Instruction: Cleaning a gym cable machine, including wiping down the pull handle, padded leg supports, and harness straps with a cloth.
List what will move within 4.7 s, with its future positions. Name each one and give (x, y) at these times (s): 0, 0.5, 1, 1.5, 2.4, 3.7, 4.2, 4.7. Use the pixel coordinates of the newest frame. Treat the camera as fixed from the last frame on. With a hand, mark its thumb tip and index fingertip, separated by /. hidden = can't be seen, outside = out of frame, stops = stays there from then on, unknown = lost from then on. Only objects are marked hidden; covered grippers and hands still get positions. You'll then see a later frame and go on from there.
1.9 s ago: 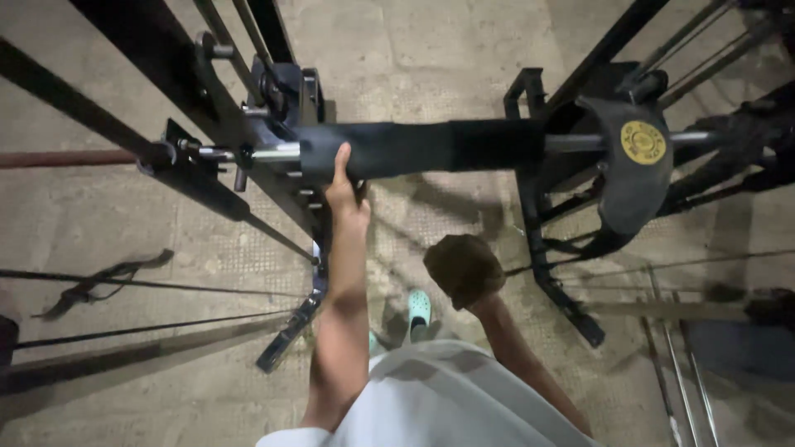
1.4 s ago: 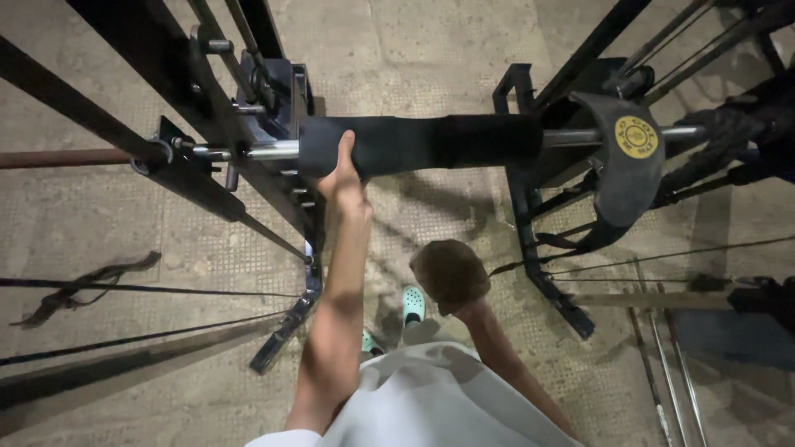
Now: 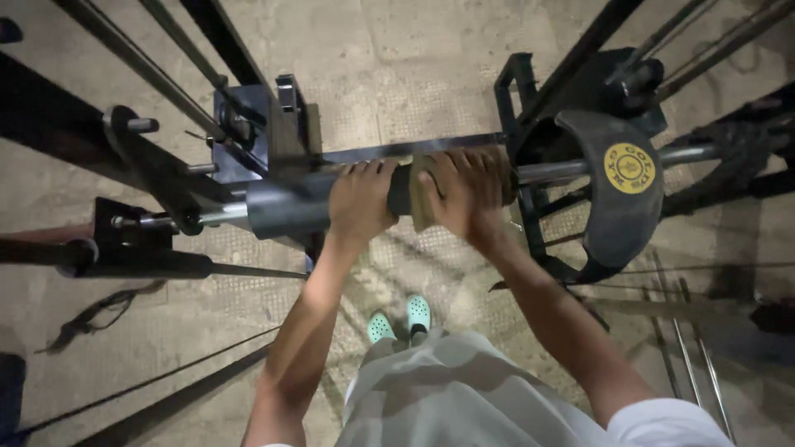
brown cleaning cloth: (450, 187) (447, 164) (448, 184) (440, 177) (443, 182) (440, 169) (437, 166) (440, 174)
black cylindrical bar pad: (381, 194) (384, 186) (378, 193) (377, 188) (372, 187) (371, 181) (373, 181) (366, 182)
left hand: (388, 212)/(393, 165) (389, 200)/(392, 160) (386, 205)/(393, 163) (389, 207)/(393, 161) (385, 215)/(381, 181) (399, 206)/(392, 176) (397, 208)/(397, 174) (392, 205)/(388, 168)
right hand: (423, 173)/(434, 152) (425, 161)/(431, 152) (418, 212)/(431, 173) (409, 150)/(426, 158) (416, 160)/(427, 160) (413, 145)/(427, 150) (404, 149)/(429, 160) (419, 185)/(425, 155)

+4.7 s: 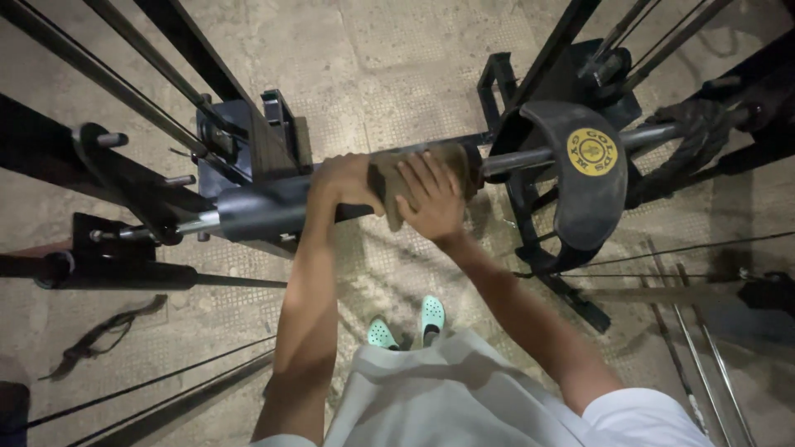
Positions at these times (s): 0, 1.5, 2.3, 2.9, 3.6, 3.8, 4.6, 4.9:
brown cleaning cloth: (420, 180) (431, 162) (433, 186) (413, 181) (457, 182) (454, 183) (433, 174) (425, 183)
right hand: (400, 193)/(403, 163) (416, 154)/(426, 152) (408, 200)/(411, 174) (378, 149)/(395, 164) (465, 162)/(479, 144) (439, 202)/(450, 175) (402, 148)/(425, 158) (394, 194)/(399, 161)

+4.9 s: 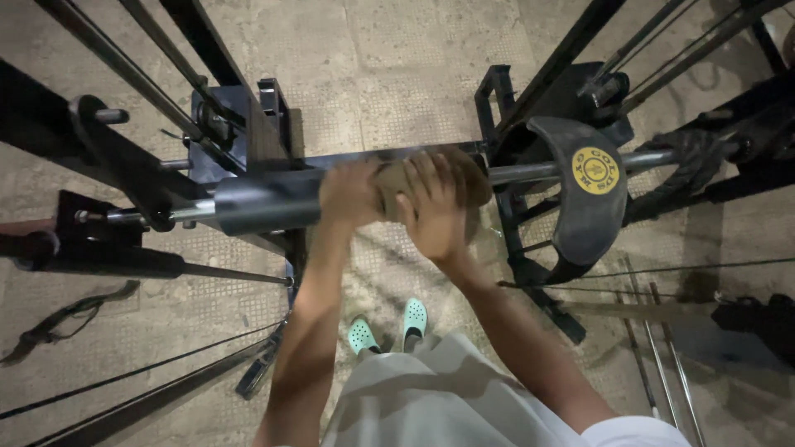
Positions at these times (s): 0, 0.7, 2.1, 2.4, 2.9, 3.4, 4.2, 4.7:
brown cleaning cloth: (432, 184) (425, 178) (455, 189) (471, 179) (372, 171) (347, 189) (356, 192) (359, 196)
black cylindrical bar pad: (354, 192) (350, 189) (372, 195) (400, 190) (421, 188) (410, 183) (412, 192) (420, 194)
left hand: (392, 211)/(378, 173) (383, 214)/(368, 186) (295, 196)/(269, 183) (321, 202)/(289, 190) (315, 215)/(301, 195) (316, 206)/(296, 176) (307, 195)/(309, 182) (297, 197)/(311, 181)
right hand: (401, 193)/(408, 161) (395, 159)/(402, 144) (455, 186)/(457, 163) (454, 175)/(450, 163) (355, 158)/(355, 159) (315, 215)/(315, 171) (334, 184)/(332, 162) (328, 222)/(323, 182)

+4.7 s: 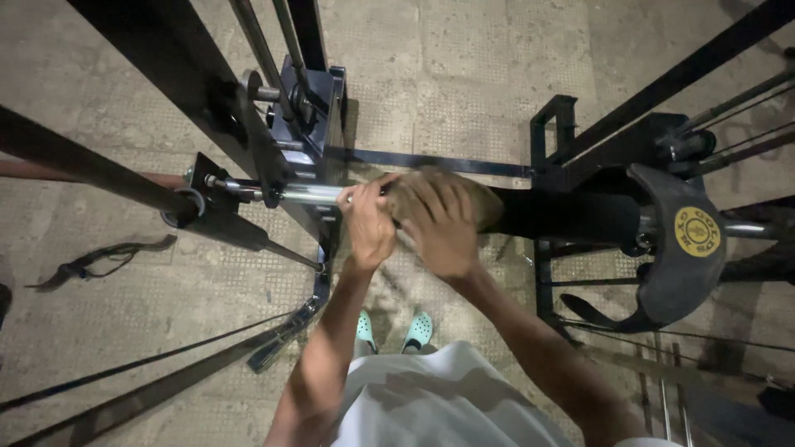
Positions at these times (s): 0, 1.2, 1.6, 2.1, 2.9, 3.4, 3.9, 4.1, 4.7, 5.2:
brown cleaning cloth: (442, 201) (440, 202) (467, 200) (447, 203) (446, 193) (452, 200) (430, 197) (438, 194) (460, 194) (468, 202)
black cylindrical bar pad: (504, 211) (509, 208) (511, 206) (513, 213) (518, 210) (522, 213) (526, 213) (523, 209) stops
left hand: (384, 191)/(396, 177) (414, 227)/(398, 167) (410, 213)/(396, 167) (391, 191)/(390, 177) (395, 184)/(397, 169) (405, 234)/(390, 146) (412, 229)/(386, 125) (383, 200)/(378, 123) (403, 232)/(402, 173) (398, 233)/(391, 176)
right hand: (406, 221)/(410, 182) (407, 218)/(402, 183) (427, 221)/(443, 186) (412, 219)/(408, 186) (432, 168)/(441, 173) (415, 221)/(411, 190) (397, 174)/(403, 182) (397, 196)/(403, 177) (436, 174)/(442, 164) (448, 213)/(454, 183)

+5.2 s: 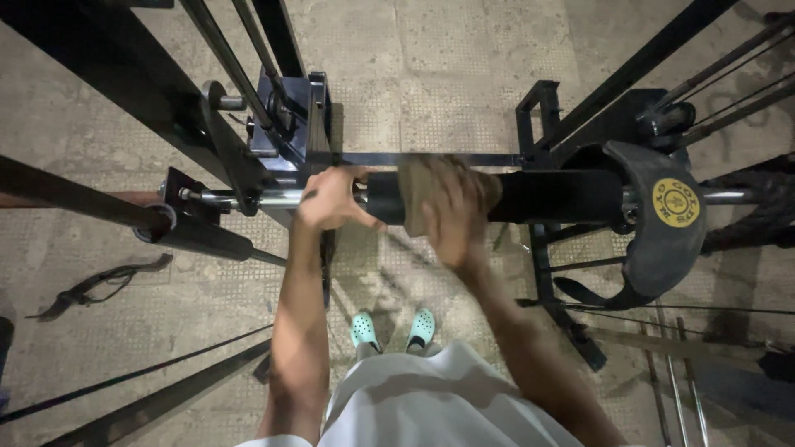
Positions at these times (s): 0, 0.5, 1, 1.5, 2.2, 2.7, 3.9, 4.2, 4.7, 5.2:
brown cleaning cloth: (445, 192) (436, 189) (444, 200) (413, 187) (414, 188) (404, 179) (416, 189) (429, 190) (425, 192) (433, 201)
left hand: (380, 230)/(369, 175) (385, 232)/(370, 185) (383, 232)/(370, 178) (388, 218)/(365, 190) (370, 208)/(364, 177) (378, 199)/(351, 135) (381, 230)/(375, 157) (380, 230)/(378, 164) (329, 161)/(360, 144) (329, 148)/(350, 142)
right hand: (426, 205)/(429, 176) (419, 163)/(424, 156) (421, 229)/(426, 202) (382, 165)/(390, 155) (378, 212)/(381, 175) (362, 155)/(384, 185) (378, 199)/(382, 162) (406, 196)/(407, 170) (382, 204)/(383, 184) (398, 234)/(403, 205)

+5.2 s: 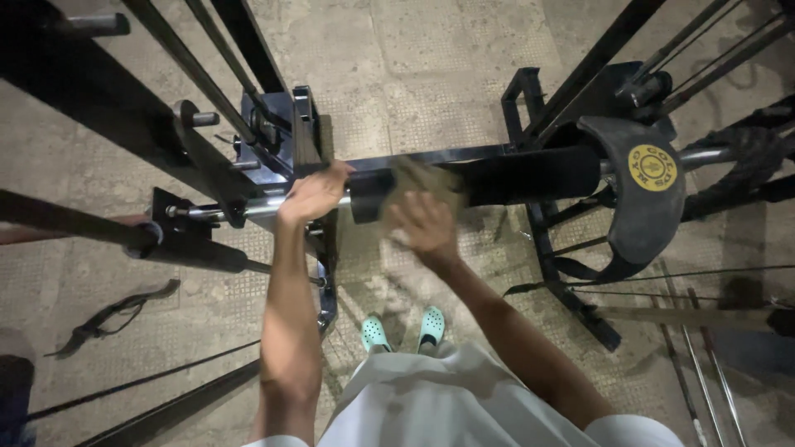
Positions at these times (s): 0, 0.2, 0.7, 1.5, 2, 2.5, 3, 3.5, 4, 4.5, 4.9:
brown cleaning cloth: (422, 199) (445, 192) (391, 188) (396, 197) (517, 195) (460, 175) (505, 221) (606, 267) (688, 190) (701, 165) (683, 135)
black cylindrical bar pad: (476, 181) (487, 182) (471, 179) (470, 181) (404, 187) (384, 190) (363, 189) stops
black Gold's Gym weightlifting belt: (646, 192) (646, 192) (646, 192) (646, 192) (646, 192) (646, 192) (646, 192) (646, 192) (643, 186) (640, 177) (657, 168)
left hand: (316, 157)/(336, 149) (367, 164)/(363, 168) (345, 181)/(350, 162) (355, 185)/(344, 173) (293, 215)/(279, 177) (397, 190)/(401, 162) (379, 190)/(384, 164) (531, 245)/(525, 226) (618, 266)/(604, 242) (589, 247)/(574, 226) (600, 224)/(566, 201)
right hand: (392, 234)/(394, 205) (416, 219)/(418, 199) (350, 216)/(344, 180) (378, 236)/(374, 216) (553, 194)/(530, 175) (429, 176)/(433, 157) (532, 213)/(527, 199) (650, 258)/(624, 238) (736, 180)/(712, 164) (729, 158)/(755, 133) (678, 141)/(697, 125)

